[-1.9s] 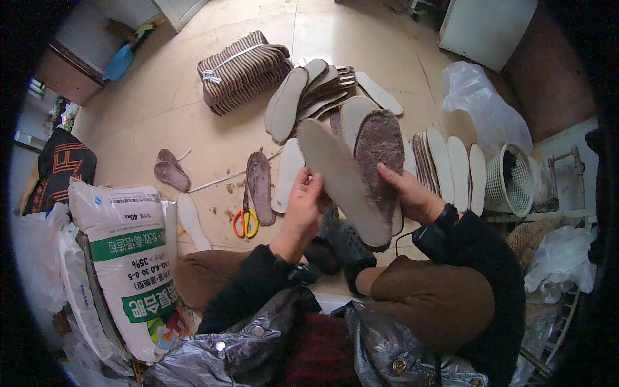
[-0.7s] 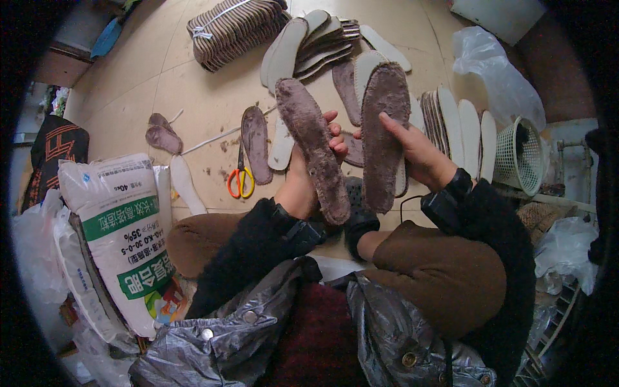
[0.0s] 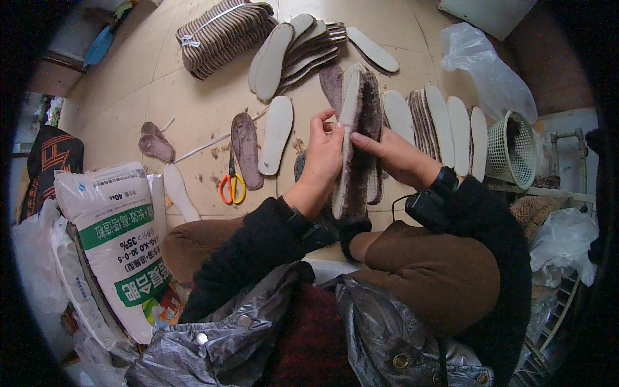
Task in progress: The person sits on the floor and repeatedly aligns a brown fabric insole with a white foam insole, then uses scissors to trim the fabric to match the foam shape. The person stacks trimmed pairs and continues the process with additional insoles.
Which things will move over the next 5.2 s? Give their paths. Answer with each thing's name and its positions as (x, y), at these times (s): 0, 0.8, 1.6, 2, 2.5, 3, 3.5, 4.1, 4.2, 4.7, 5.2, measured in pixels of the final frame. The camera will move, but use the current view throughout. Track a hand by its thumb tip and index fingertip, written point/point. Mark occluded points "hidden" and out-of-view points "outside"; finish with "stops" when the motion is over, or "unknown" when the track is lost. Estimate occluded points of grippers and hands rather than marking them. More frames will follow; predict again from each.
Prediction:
small stack of brown and white insoles: (358, 141) (385, 122) (387, 120) (382, 118) (376, 115) (363, 119) (375, 111) (375, 109) (370, 110) (367, 108) (355, 112)
left hand: (339, 122)/(335, 114) (369, 185)/(367, 146) (346, 166)/(343, 163) (292, 146)/(279, 125) (350, 166)/(347, 134) (323, 154)/(340, 150) (378, 185)/(357, 126) (324, 155)/(320, 124) (349, 166)/(334, 125) (372, 173)/(346, 123) (332, 164)/(334, 133)
right hand: (353, 137)/(342, 128) (382, 113)/(371, 119) (387, 112)/(376, 117) (385, 109)/(374, 109) (372, 118)/(363, 111) (373, 116)/(360, 115) (369, 130)/(353, 116) (376, 113)/(351, 113) (374, 112)/(349, 117) (387, 102)/(349, 120) (394, 98)/(357, 106)

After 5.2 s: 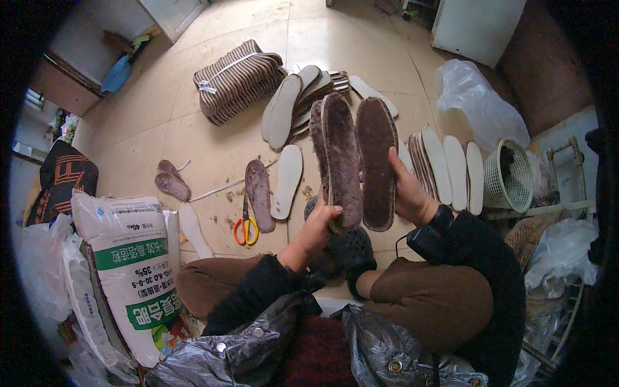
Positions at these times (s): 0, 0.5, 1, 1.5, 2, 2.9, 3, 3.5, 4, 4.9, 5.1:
small stack of brown and white insoles: (357, 162) (359, 164) (373, 164) (370, 153) (365, 156) (343, 152) (352, 152) (371, 157) (372, 156) (336, 217) (338, 217)
left hand: (338, 209)/(339, 181) (339, 210)/(336, 179) (369, 219)/(352, 175) (365, 204)/(336, 165) (376, 212)/(346, 174) (328, 201)/(326, 172) (346, 205)/(338, 172) (366, 209)/(354, 174) (364, 214)/(358, 194) (330, 230)/(329, 210) (334, 231)/(333, 210)
right hand: (390, 148)/(358, 157) (384, 150)/(358, 160) (371, 167)/(353, 171) (384, 154)/(360, 164) (368, 172)/(369, 152) (382, 155)/(370, 152) (382, 155)/(368, 152) (373, 165)/(369, 161) (382, 160)/(379, 148) (347, 226)/(336, 199) (348, 225)/(337, 193)

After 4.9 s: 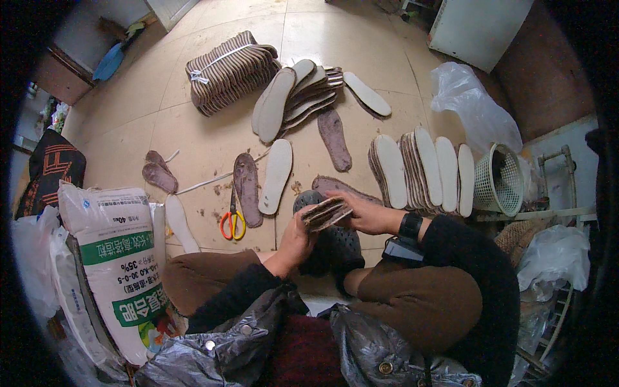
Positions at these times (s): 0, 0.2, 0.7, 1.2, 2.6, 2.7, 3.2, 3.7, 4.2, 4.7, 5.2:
small stack of brown and white insoles: (327, 214) (330, 214) (334, 184) (337, 175) (373, 144) (371, 150) (396, 170) stops
brown furry insole: (346, 191) (346, 191) (346, 191) (346, 191) (346, 191) (346, 191) (346, 191) (346, 191) (354, 200) (348, 148) (346, 190)
left hand: (319, 226)/(318, 206) (323, 227)/(322, 206) (324, 214)/(313, 194) (315, 205)/(312, 186) (362, 162)/(360, 148) (367, 162)/(362, 153) (396, 174)/(387, 175) (345, 184)/(342, 175) (336, 193)/(339, 186) (341, 141)/(352, 131) (285, 109)/(265, 87)
right hand: (336, 223)/(326, 195) (338, 222)/(327, 189) (342, 202)/(333, 185) (344, 188)/(340, 173) (381, 153)/(379, 143) (389, 154)/(389, 146) (441, 162)/(444, 154) (430, 165)/(432, 157) (420, 169)/(422, 160) (417, 170)/(417, 161) (422, 176)/(421, 167)

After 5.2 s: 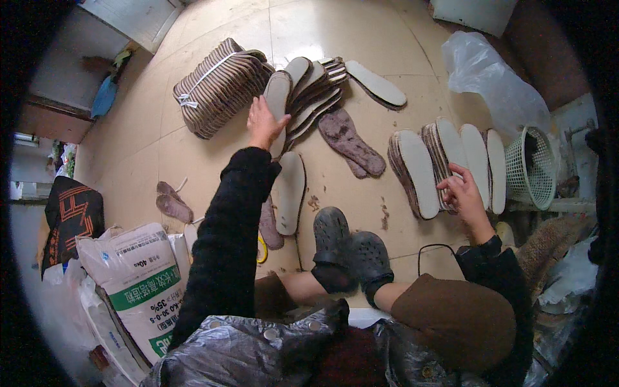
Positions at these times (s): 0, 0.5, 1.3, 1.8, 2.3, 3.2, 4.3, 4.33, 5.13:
large pile of brown and white insoles: (302, 99) (310, 100) (323, 152) (317, 156) (322, 164) (318, 153) (311, 149) stops
small stack of brown and white insoles: hidden hidden hidden hidden hidden (299, 174) (275, 243) (272, 248) (235, 279)
left hand: (288, 116)/(260, 96) (296, 108)/(279, 81) (310, 152)/(312, 124) (307, 167)/(321, 142) (308, 189)/(322, 166) (282, 187)/(265, 153) (248, 263)/(235, 239) (247, 265)/(233, 242) (211, 306)/(171, 264)
right hand: (450, 179)/(448, 166) (456, 192)/(454, 181) (429, 183)/(424, 176) (422, 186)/(415, 180) (410, 194)/(403, 189) (411, 192)/(404, 188) (322, 228)/(299, 169) (320, 235)/(291, 176) (296, 291)/(294, 246)

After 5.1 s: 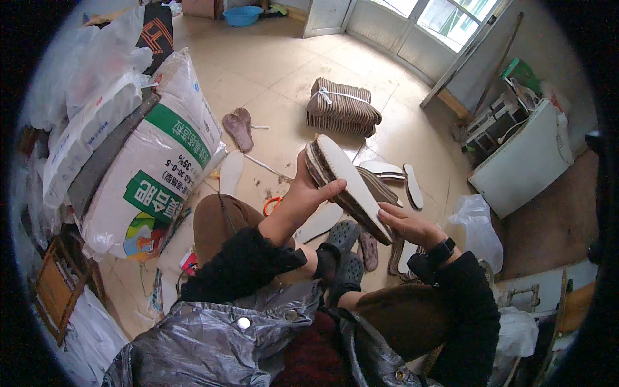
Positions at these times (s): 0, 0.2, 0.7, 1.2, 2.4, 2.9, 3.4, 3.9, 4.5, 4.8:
small stack of brown and white insoles: (348, 188) (349, 186) (365, 192) (346, 210) (347, 217) (348, 224) (347, 223) (354, 223) (353, 220) (351, 219)
left hand: (342, 181)/(319, 146) (346, 182)/(325, 148) (349, 179)/(343, 164) (333, 189)/(329, 182) (340, 189)/(341, 186) (329, 183)/(331, 191) (329, 181)/(331, 188) (332, 182)/(331, 188) (334, 188)/(335, 189) (336, 187)/(335, 192)
right hand: (376, 216)/(370, 205) (371, 243)/(371, 197) (389, 232)/(383, 221) (360, 233)/(358, 231) (347, 233)/(354, 225) (352, 235)/(359, 227) (350, 236)/(359, 227) (356, 234)/(364, 227) stops

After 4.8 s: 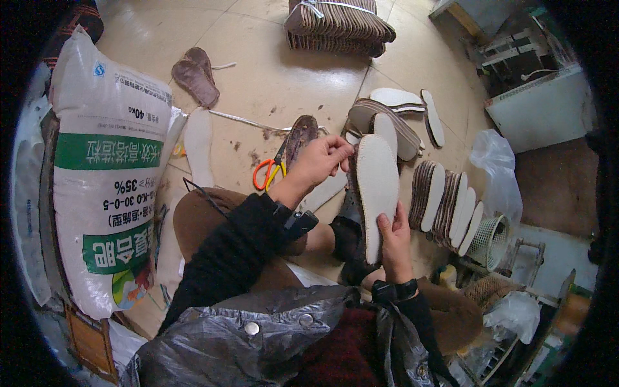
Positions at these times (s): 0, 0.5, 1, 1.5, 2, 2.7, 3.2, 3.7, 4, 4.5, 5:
small stack of brown and white insoles: (373, 193) (381, 193) (390, 193) (388, 192) (396, 194) (375, 199) (377, 188) (376, 189) (380, 190) (389, 186) (365, 195)
left hand: (350, 150)/(347, 155) (349, 146)/(346, 157) (344, 148)/(339, 143) (380, 201)/(377, 185) (362, 165)/(361, 176) (373, 197)/(369, 196) (350, 161)/(351, 165) (354, 163)/(357, 172) (359, 169)/(362, 175) (371, 193)/(372, 184) (337, 133)/(341, 145)
right hand: (381, 215)/(390, 196) (386, 210)/(391, 195) (395, 208)/(399, 196) (394, 207)/(398, 194) (403, 204)/(404, 193) (371, 213)/(390, 190) (400, 206)/(387, 193) (389, 207)/(381, 197) (387, 205)/(380, 196) (388, 207)/(386, 193) (374, 221)/(371, 207)

